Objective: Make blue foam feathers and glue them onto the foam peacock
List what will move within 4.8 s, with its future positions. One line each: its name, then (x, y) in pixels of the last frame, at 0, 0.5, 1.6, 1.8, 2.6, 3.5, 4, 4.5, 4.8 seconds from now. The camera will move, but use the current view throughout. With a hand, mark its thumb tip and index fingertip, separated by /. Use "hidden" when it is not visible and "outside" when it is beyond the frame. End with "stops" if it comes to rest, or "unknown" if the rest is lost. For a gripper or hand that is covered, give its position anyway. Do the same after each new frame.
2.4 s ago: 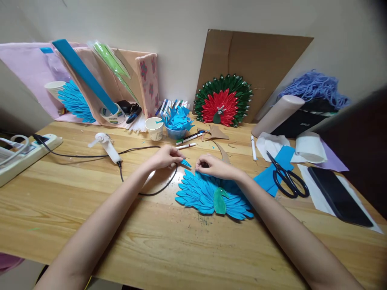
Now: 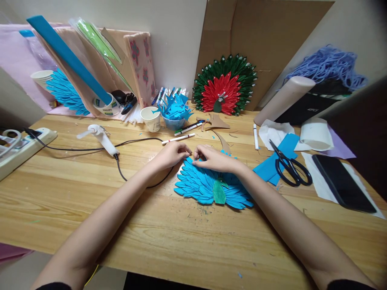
blue foam peacock: (213, 185) (213, 185) (213, 185) (216, 185) (224, 161) (219, 157) stops
left hand: (189, 155)/(192, 155) (190, 157)/(190, 156) (198, 161)/(192, 154) (204, 179)/(196, 154) (201, 152)/(200, 151) (208, 141)/(201, 147) (211, 142)/(207, 144) (209, 140)/(204, 143) (209, 140)/(204, 144)
right hand: (194, 162)/(196, 160) (194, 162)/(196, 160) (208, 151)/(207, 154) (207, 150)/(208, 154) (233, 131)/(232, 137) (227, 129)/(226, 132) (226, 131)/(222, 133) (231, 118)/(228, 129) (230, 117)/(226, 129)

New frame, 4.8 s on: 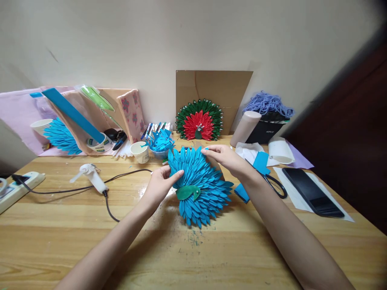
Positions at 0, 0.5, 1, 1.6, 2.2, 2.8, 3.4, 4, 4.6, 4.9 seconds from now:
blue foam peacock: (199, 185) (201, 197) (200, 199) (199, 198) (196, 197) (199, 199) (183, 168) (202, 189) (211, 174) (212, 156)
left hand: (187, 171)/(186, 173) (191, 176)/(192, 175) (190, 176)/(192, 176) (190, 175)/(190, 177) (190, 176)/(192, 174) (190, 178)/(192, 177) (168, 160)/(169, 161) (179, 175)/(179, 175) (168, 184)/(171, 194) (173, 184)/(176, 183)
right hand: (201, 150)/(202, 158) (197, 159)/(197, 159) (195, 160)/(198, 161) (196, 165)/(198, 166) (196, 168)/(200, 169) (198, 163)/(204, 168) (211, 151)/(209, 160) (220, 181)/(217, 177) (222, 166)/(220, 167) (242, 169)/(241, 165)

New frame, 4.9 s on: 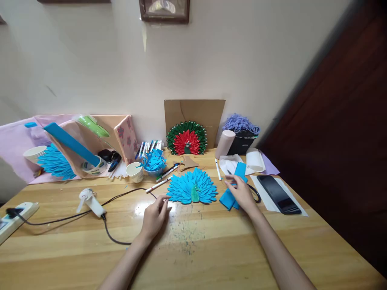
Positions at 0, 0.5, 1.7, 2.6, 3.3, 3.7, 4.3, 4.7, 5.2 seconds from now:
blue foam rectangle: (228, 198) (227, 185) (201, 189) (192, 191) (189, 190) (188, 190) (188, 193) (212, 196) (211, 196)
blue foam offcut: hidden hidden hidden hidden hidden hidden (215, 192) (230, 187) (245, 192)
black scissors: (249, 188) (249, 188) (239, 194) (221, 207) (217, 208) (214, 208) (215, 207) (239, 189) (258, 185)
left hand: (167, 202)/(170, 199) (172, 209)/(174, 205) (211, 182)/(212, 186) (206, 189)/(199, 176) (201, 184)/(198, 174) (201, 187)/(199, 175) (202, 190)/(201, 180) (214, 191)/(212, 183) (208, 195)/(207, 193)
right hand: (224, 182)/(223, 177) (230, 188)/(230, 190) (246, 202)/(247, 197) (229, 207)/(213, 213) (220, 207)/(212, 214) (212, 209)/(210, 215) (209, 203)/(210, 210) (226, 189)/(231, 190) (250, 185)/(256, 190)

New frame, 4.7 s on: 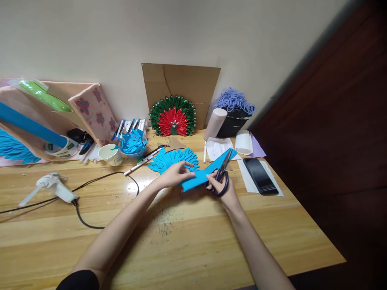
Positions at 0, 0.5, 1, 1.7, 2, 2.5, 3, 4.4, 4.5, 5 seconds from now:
blue foam rectangle: (192, 182) (192, 182) (166, 198) (153, 203) (151, 202) stops
blue foam offcut: (213, 172) (228, 175) stops
black scissors: (221, 174) (241, 168) (222, 174) (225, 180) stops
white marker with red tip: (137, 168) (137, 168) (137, 168) (137, 168) (137, 168) (134, 169) (187, 203) (182, 204) (182, 205) (183, 209)
small white marker cap: (127, 173) (127, 173) (127, 173) (127, 173) (127, 173) (142, 190) (162, 212) (129, 170) stops
left hand: (195, 176)/(194, 168) (190, 180)/(189, 178) (170, 197)/(166, 189) (151, 196)/(145, 197) (149, 193)/(148, 183) (126, 179)/(128, 181) (154, 211)/(156, 216) (156, 198)/(167, 193) stops
right hand: (207, 174)/(213, 175) (234, 169)/(238, 174) (216, 176)/(219, 176) (158, 196)/(166, 195) (162, 196)/(159, 192) (162, 201)/(154, 199) (171, 196)/(162, 189) (169, 202)/(167, 200) (169, 203)/(167, 201) (169, 211)/(169, 212)

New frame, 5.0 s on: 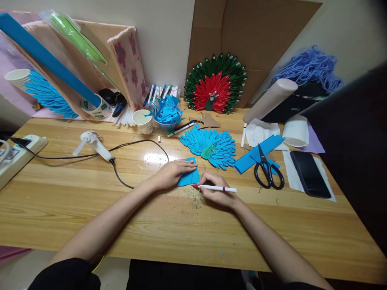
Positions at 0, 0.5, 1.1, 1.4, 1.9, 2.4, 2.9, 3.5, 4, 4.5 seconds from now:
white marker with red tip: (215, 188) (216, 184) (229, 182) (214, 191) (207, 187) (206, 186) (210, 184) (213, 186) (213, 187) (199, 186)
left hand: (188, 172)/(199, 169) (188, 172)/(200, 169) (186, 172)/(200, 169) (185, 171)/(194, 165) (182, 173)/(193, 167) stops
right hand: (202, 187)/(201, 188) (202, 178)/(201, 178) (210, 178)/(211, 181) (200, 185)/(196, 181) (192, 183)/(191, 182) (193, 181)/(192, 180) (194, 182)/(195, 182) (199, 183)/(201, 185) (196, 182)/(196, 181) (186, 181)/(186, 182)

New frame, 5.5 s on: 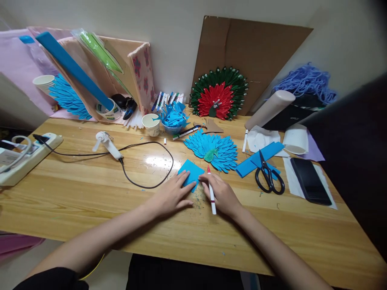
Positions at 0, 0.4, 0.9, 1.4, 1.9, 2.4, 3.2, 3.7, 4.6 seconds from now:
blue foam rectangle: (190, 175) (191, 171) (191, 167) (193, 167) (188, 172) (191, 171) stops
white marker with red tip: (212, 192) (208, 192) (214, 184) (215, 177) (211, 184) (207, 201) (212, 180) (208, 180) (211, 177)
left hand: (194, 206)/(196, 183) (194, 196)/(197, 179) (190, 172)/(192, 169) (190, 173)/(195, 164) (192, 180)/(190, 168) (185, 173)/(187, 161) (188, 178)/(195, 165) (184, 173)/(195, 166) (187, 173)/(195, 165)
right hand: (204, 183)/(197, 177) (204, 186)/(195, 176) (203, 177)/(196, 170) (204, 171)/(201, 168) (202, 175)/(199, 168) (198, 193)/(190, 184) (197, 176)/(191, 173) (195, 177)/(193, 176) (197, 177)/(196, 177)

